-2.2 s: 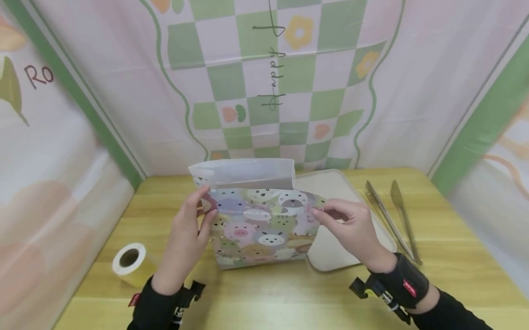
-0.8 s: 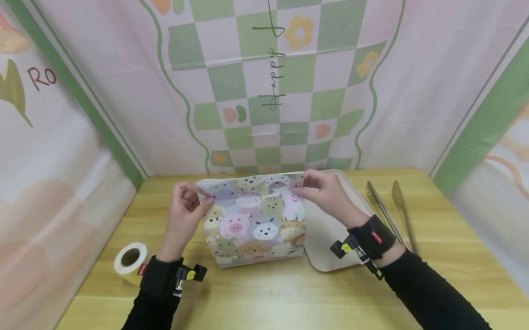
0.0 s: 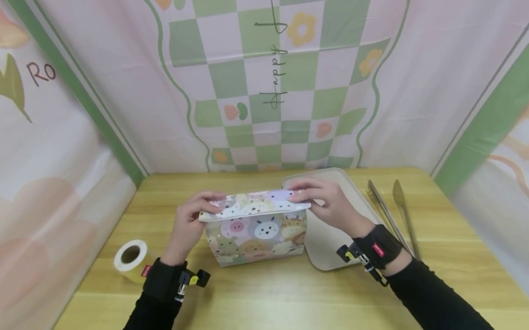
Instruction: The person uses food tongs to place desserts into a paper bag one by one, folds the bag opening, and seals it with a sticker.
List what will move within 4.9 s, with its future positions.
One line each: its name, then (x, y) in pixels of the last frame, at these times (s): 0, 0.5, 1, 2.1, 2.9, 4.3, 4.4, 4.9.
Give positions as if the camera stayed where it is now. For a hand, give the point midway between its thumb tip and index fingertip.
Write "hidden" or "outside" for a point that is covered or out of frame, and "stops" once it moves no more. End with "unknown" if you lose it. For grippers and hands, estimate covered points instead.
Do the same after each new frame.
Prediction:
animal-print paper bag: (256, 228) (257, 227) (258, 227) (254, 224) (251, 220) (254, 203) stops
roll of yellow stickers: (135, 261) (135, 261) (135, 261) (137, 259) (212, 266) (252, 256) stops
left hand: (227, 214) (234, 215) (235, 210) (149, 260) (216, 257) (262, 246) stops
right hand: (309, 198) (299, 202) (297, 204) (296, 204) (279, 212) (268, 238) stops

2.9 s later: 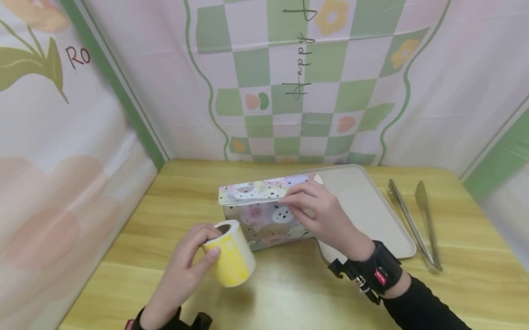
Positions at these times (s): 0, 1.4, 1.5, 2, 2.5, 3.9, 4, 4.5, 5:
animal-print paper bag: (268, 212) (278, 198) stops
roll of yellow stickers: (230, 254) (270, 247) (270, 247) (273, 246) (275, 245) (276, 246) (276, 245) (267, 242) (258, 242)
small yellow sticker: hidden hidden hidden hidden hidden hidden hidden (274, 238) (272, 254)
left hand: (233, 245) (278, 238) (278, 238) (281, 236) (281, 236) (282, 234) (281, 233) (273, 228) (261, 231)
right hand: (296, 206) (285, 232) (285, 231) (286, 231) (288, 229) (291, 226) (291, 227) (288, 242) (292, 261)

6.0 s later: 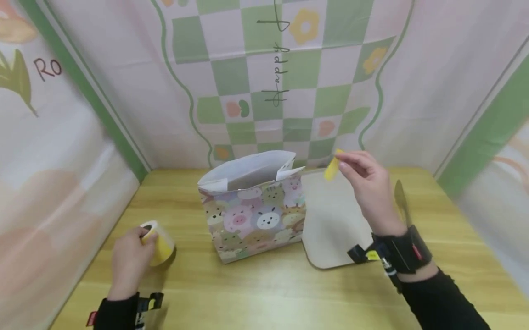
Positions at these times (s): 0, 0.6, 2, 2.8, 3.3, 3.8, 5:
animal-print paper bag: (255, 212) (255, 213) (250, 216) (249, 220) stops
roll of yellow stickers: (158, 243) (168, 239) (156, 235) stops
small yellow sticker: (333, 166) (288, 147) (278, 169) (279, 175) (285, 176) (284, 185) (251, 222)
left hand: (163, 235) (185, 213) (229, 187) (233, 211) (235, 207) stops
right hand: (345, 161) (307, 158) (294, 186) (295, 194) (294, 198) (296, 185) (258, 210)

